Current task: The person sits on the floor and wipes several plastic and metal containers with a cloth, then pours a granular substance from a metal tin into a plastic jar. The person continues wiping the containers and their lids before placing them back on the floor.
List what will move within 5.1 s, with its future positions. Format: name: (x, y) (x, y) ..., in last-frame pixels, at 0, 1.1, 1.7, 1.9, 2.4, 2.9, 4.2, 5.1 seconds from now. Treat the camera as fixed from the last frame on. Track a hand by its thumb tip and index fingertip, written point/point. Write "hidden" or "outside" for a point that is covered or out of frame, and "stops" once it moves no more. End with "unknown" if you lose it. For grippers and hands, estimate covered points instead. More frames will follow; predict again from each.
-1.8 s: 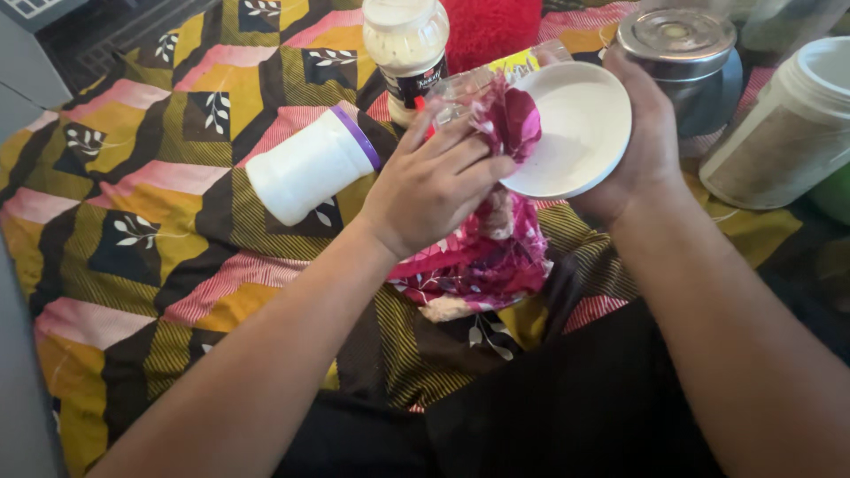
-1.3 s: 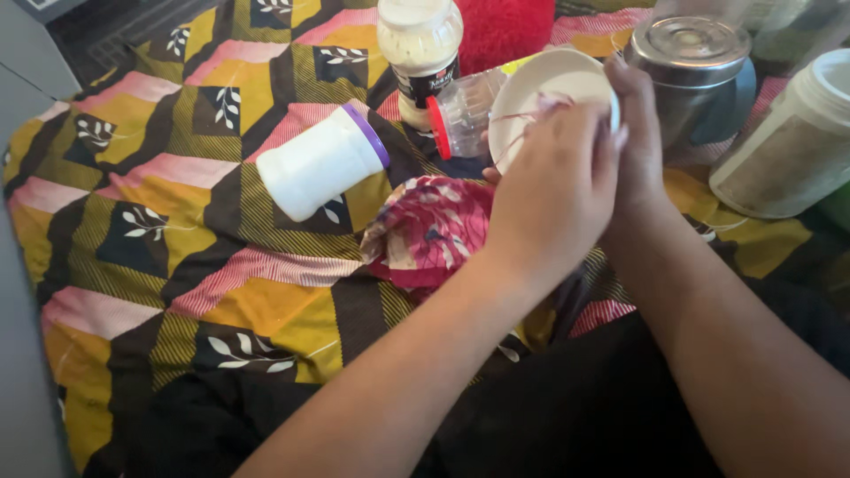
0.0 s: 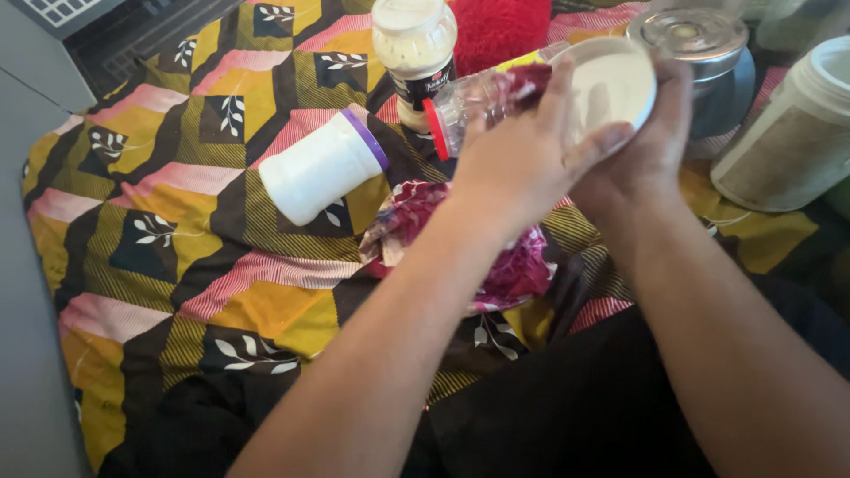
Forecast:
white round plastic lid: (606, 93) (605, 92) (599, 109) (617, 89) (609, 85) (588, 99) (588, 106) (579, 106)
pink floral cloth: (465, 246) (453, 209) (472, 241) (450, 233) (439, 234) (397, 185) hidden (478, 265)
left hand: (623, 133)/(560, 52) (697, 145)/(627, 53) (619, 110)/(563, 47) (626, 105)/(572, 63) (601, 127)/(607, 125) (302, 50)/(301, 8) unknown
right hand: (670, 52)/(601, 44) (699, 75)/(642, 49) (655, 64)/(586, 56) (685, 44)/(632, 43) (699, 47)/(640, 41) (643, 47)/(606, 40) (653, 56)/(565, 47) (629, 47)/(556, 53)

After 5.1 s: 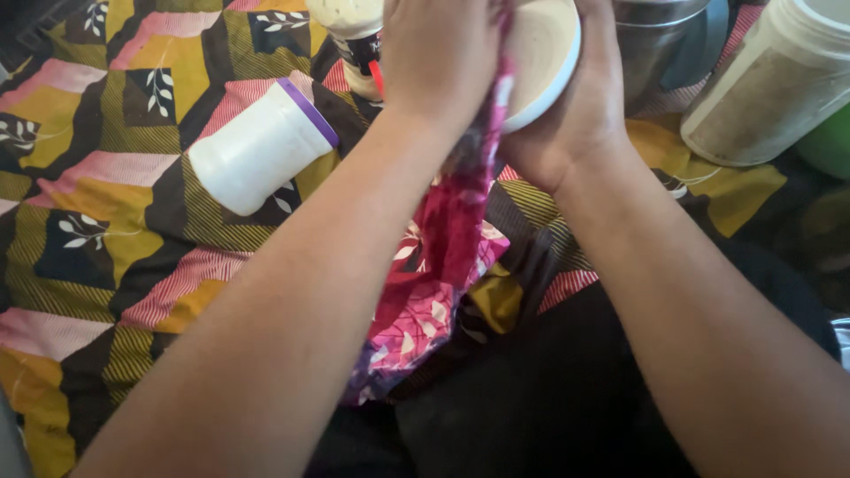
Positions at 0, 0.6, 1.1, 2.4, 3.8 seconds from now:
white round plastic lid: (534, 60) (559, 16) (549, 52) (488, 78) (544, 53)
pink floral cloth: (436, 252) (383, 258) (426, 300) (415, 289) (448, 277)
left hand: (492, 18)/(484, 2) (615, 19)/(565, 64) (527, 126)/(541, 96) (453, 157)/(462, 132) (491, 158)/(500, 105)
right hand: outside outside/(568, 0) outside outside/(471, 11) outside

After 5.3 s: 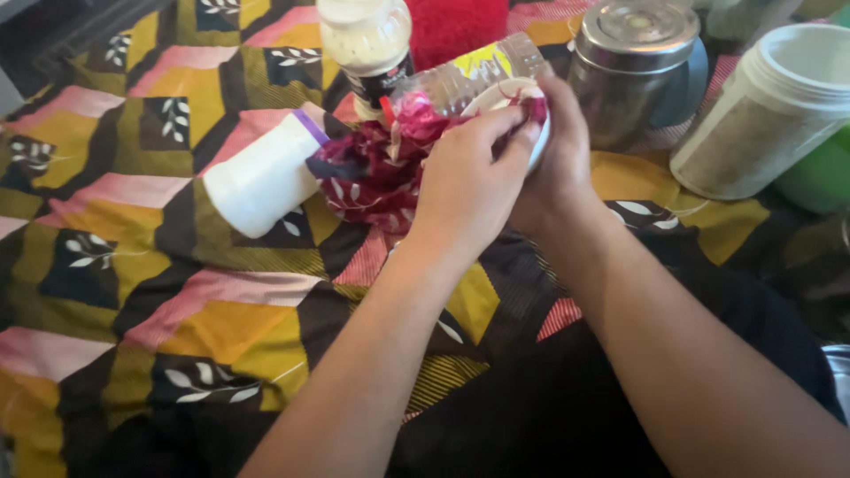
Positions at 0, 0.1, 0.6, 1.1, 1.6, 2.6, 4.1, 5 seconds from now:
white round plastic lid: (509, 117) (520, 104) (547, 106) (501, 118) (550, 193) stops
pink floral cloth: (385, 166) (393, 163) (416, 162) (391, 161) (350, 192) (300, 216) (287, 269) (287, 269)
white jar of brown powder: (764, 116) (764, 116) (764, 116) (764, 116) (764, 116) (764, 116) (740, 121) (518, 102)
left hand: (529, 132)/(526, 128) (548, 132)/(539, 132) (571, 149)/(530, 140) (470, 196)/(470, 174) (268, 229)/(268, 221) (220, 259)/(223, 253) (329, 280)/(284, 222) (327, 284)/(285, 224)
right hand: (552, 70)/(498, 94) (564, 59)/(509, 86) (583, 45)/(539, 59) (549, 61)/(518, 59) (576, 107)/(593, 75) unknown

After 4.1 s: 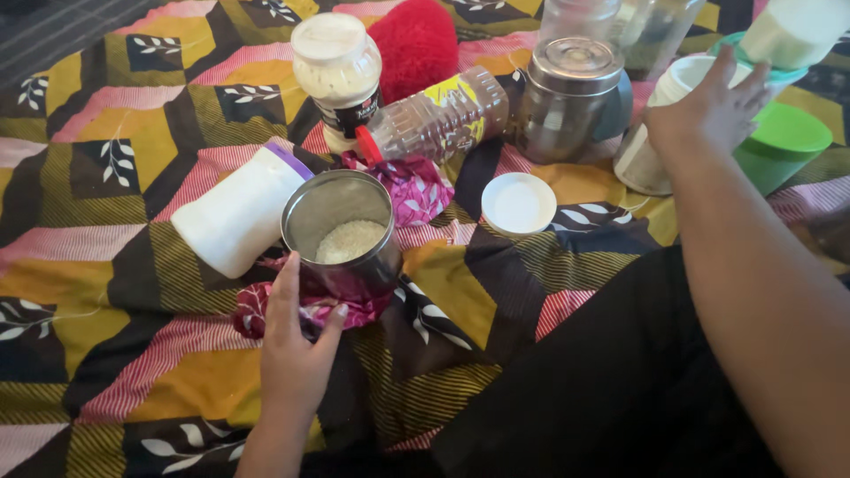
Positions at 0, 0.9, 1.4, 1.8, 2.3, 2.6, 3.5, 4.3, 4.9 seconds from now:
white jar of brown powder: (668, 130) (499, 123) (443, 224) (437, 191) stops
left hand: (341, 309)/(289, 255) (340, 313)/(291, 257) (340, 315)/(289, 261) (338, 316)/(291, 261) (283, 295)/(219, 257) (278, 252)/(230, 211) (456, 96)/(429, 49) (425, 106)/(401, 74) (440, 154)/(418, 124)
right hand: (643, 118)/(727, 53) (518, 135)/(537, 113) (465, 275)/(465, 257) (460, 216)/(450, 183) (496, 165)/(498, 139) (491, 167)/(495, 141) (581, 95)/(611, 81) (589, 98)/(602, 98) (591, 95)/(597, 98)

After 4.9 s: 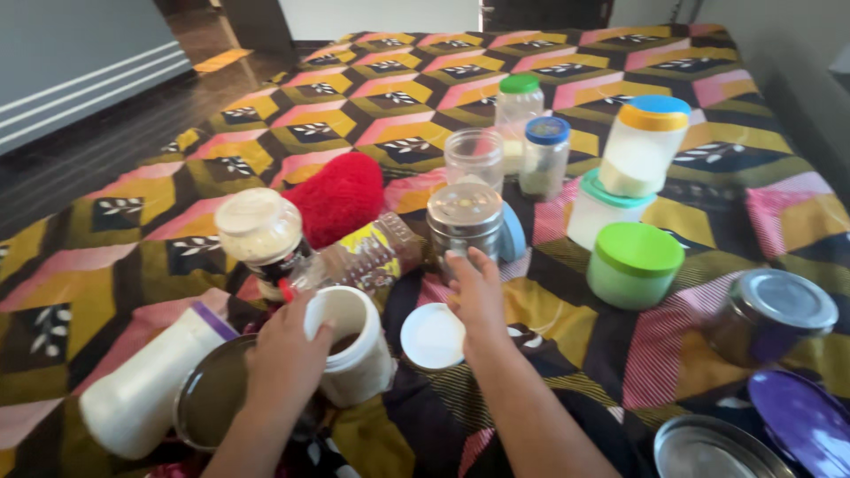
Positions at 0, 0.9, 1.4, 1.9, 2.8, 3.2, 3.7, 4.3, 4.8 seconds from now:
white container with purple rim: (157, 381) (157, 381) (157, 381) (147, 388) outside outside (170, 463) outside outside
large open steel tin of white grains: (236, 396) (236, 396) (236, 396) (236, 396) (251, 435) (251, 328) (278, 331) (148, 322) (38, 421)
left hand: (326, 323)/(309, 294) (247, 346)/(222, 321) (170, 371)/(154, 367) (202, 393)/(142, 340) outside outside outside (198, 464)/outside outside
right hand: (452, 258)/(470, 251) (350, 341)/(385, 280) (333, 342)/(369, 286) outside/(226, 402) outside/(249, 473) (246, 445)/(256, 422) (267, 421)/(281, 390) (321, 347)/(346, 278) (387, 317)/(388, 309)

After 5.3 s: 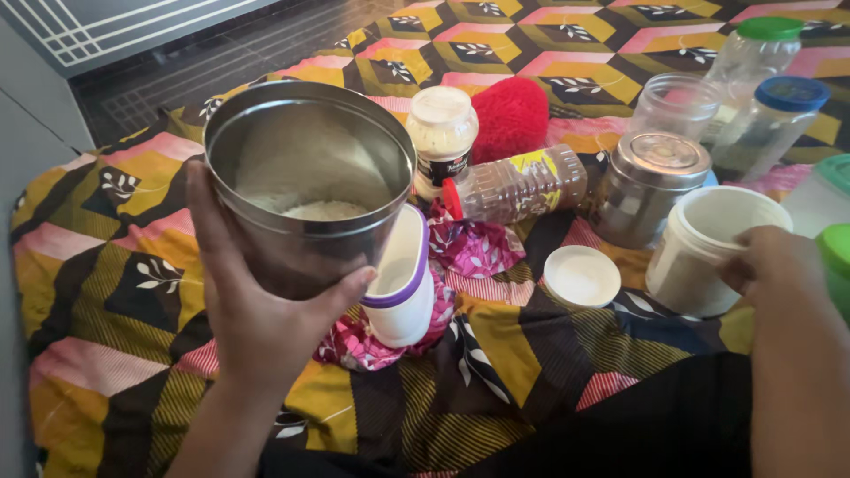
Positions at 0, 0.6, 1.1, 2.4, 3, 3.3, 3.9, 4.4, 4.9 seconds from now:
white container with purple rim: (396, 279) (396, 279) (417, 270) (496, 267) (510, 269) (516, 269) (505, 270) (501, 274) (525, 271)
white jar of brown powder: (715, 250) (707, 273) stops
large open steel tin of white grains: (309, 189) (517, 150) (749, 122) (713, 184) (729, 176) (677, 171) (698, 162) (677, 172) (707, 190)
left hand: (370, 273)/(196, 176) (541, 187)/(411, 132) (447, 281)/(426, 265) (480, 197)/(480, 197) (485, 194)/(488, 203) (499, 194)/(499, 209) (497, 190)/(493, 204) (495, 196)/(489, 206) (506, 199)/(505, 211)
right hand: (739, 236)/(746, 235) (631, 200)/(528, 178) outside/(769, 88) (843, 173)/(768, 143) outside/(775, 135) (818, 178)/(777, 159) outside/(816, 151) outside/(803, 169) (849, 175)/(816, 165)

